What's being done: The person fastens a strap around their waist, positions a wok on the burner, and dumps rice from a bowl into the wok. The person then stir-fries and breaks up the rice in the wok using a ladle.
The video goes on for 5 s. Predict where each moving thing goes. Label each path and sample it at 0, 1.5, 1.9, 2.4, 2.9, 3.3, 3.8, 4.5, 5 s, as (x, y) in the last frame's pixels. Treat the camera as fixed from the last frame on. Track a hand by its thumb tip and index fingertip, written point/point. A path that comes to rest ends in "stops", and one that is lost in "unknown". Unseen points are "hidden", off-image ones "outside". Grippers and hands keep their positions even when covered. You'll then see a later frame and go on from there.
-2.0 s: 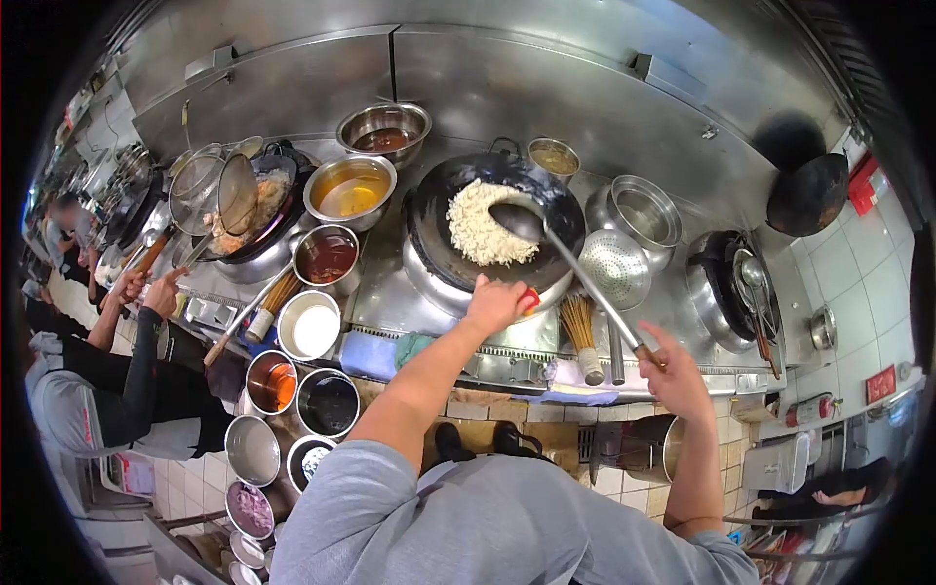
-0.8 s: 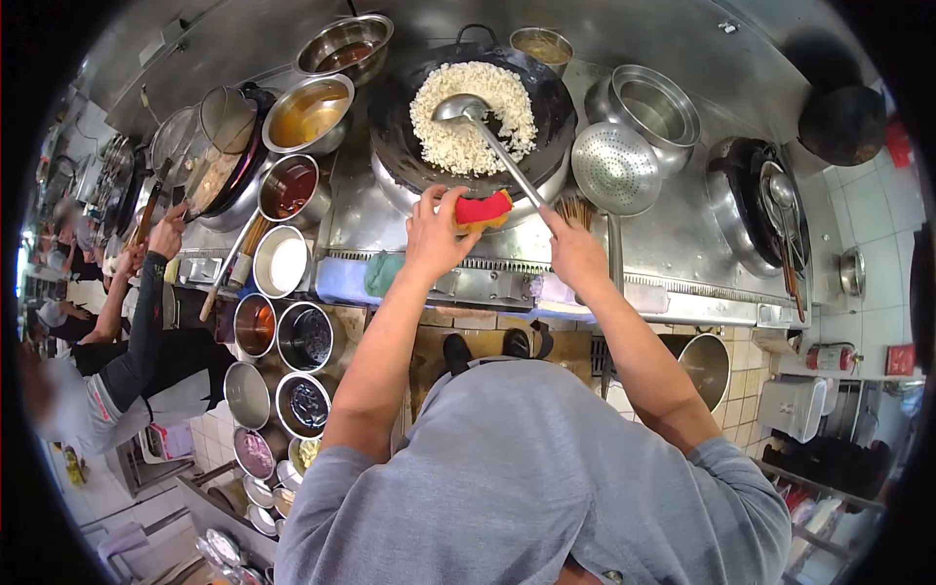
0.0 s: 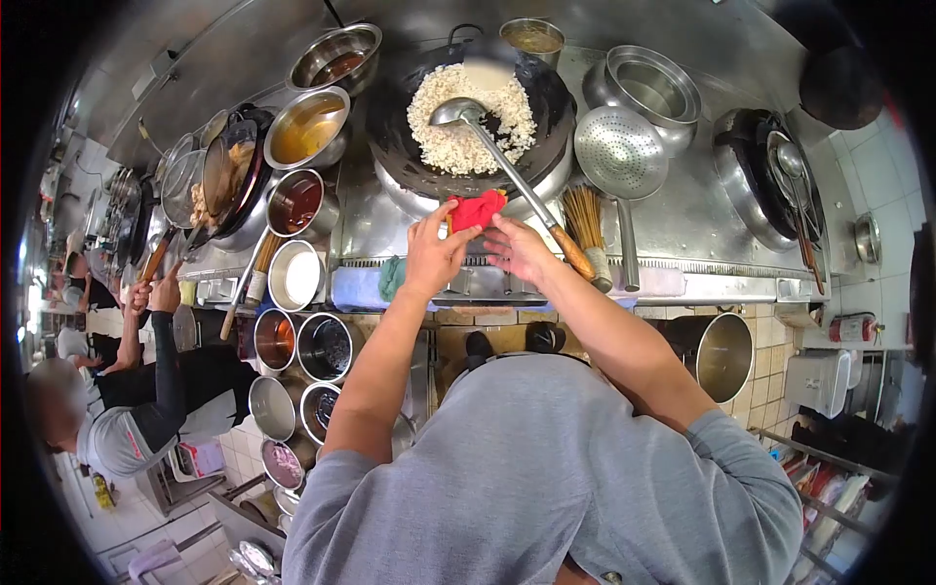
black wok with rice: (471, 120) (471, 120) (471, 120) (471, 120) (471, 120) (471, 120) (464, 119) (461, 119) (457, 139)
long steel ladle with wooden grip: (509, 170) (509, 170) (509, 170) (509, 170) (509, 170) (509, 170) (494, 171) (476, 136) (516, 214)
red and yellow cloth: (475, 212) (462, 218) (468, 240) (474, 251) (482, 261) (473, 197) (489, 203) (487, 212) (513, 231)
left hand: (462, 244)/(476, 223) (432, 194)/(444, 187) (442, 219)/(456, 206) (444, 233)/(458, 220) (463, 232)/(467, 223) (482, 214)/(468, 182) (495, 222)/(484, 195) (488, 208)/(482, 201) (512, 227)/(494, 232)
right hand: (495, 214)/(493, 219) (497, 204)/(491, 195) (501, 214)/(513, 181) (496, 225)/(507, 217) (490, 247)/(493, 209) (498, 220)/(500, 179) (551, 247)/(556, 218) (499, 171)/(505, 159) (672, 341)/(659, 272)

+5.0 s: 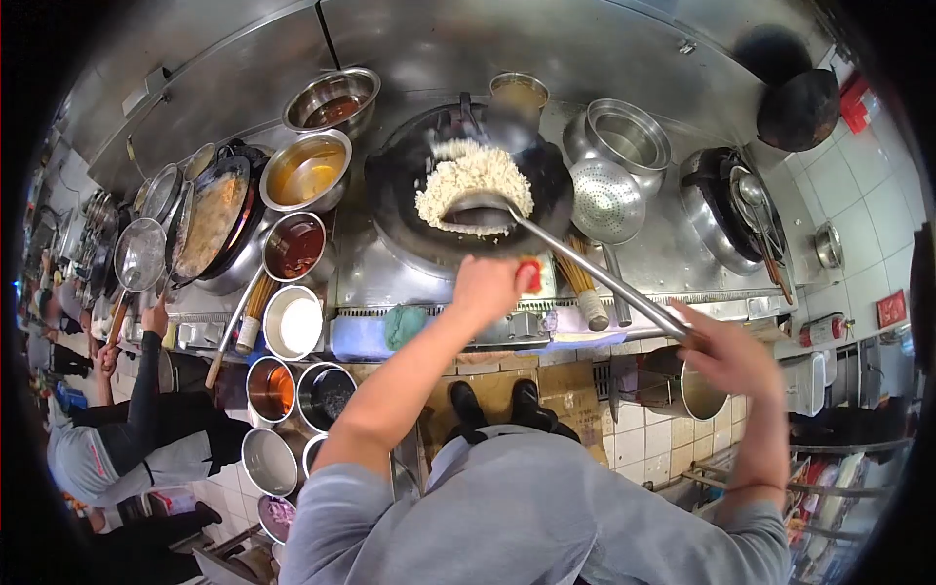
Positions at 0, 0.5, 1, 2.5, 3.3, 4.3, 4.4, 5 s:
black wok with rice: (469, 190) (477, 223) (462, 192) (463, 170) (460, 165) (430, 207) (401, 235) (441, 198)
long steel ladle with wooden grip: (573, 257) (550, 226) (547, 262) (502, 173) (476, 182) (525, 331) (536, 366) (495, 246)
red and yellow cloth: (526, 276) (529, 333) (531, 277) (493, 253) (491, 256) (515, 281) stops
left hand: (531, 272)/(511, 278) (532, 324)/(515, 326) (537, 278)/(517, 285) (498, 251)/(484, 253) (495, 256)/(480, 256) (521, 302)/(506, 306) (532, 330)/(515, 328) (522, 279)/(512, 276)
right hand: (685, 354)/(670, 299) (604, 296)/(592, 261) (630, 308)/(610, 278) (546, 237)/(543, 220) (530, 259)/(529, 225) (680, 370)/(658, 326) (717, 385)/(691, 346) (602, 306)/(585, 288)

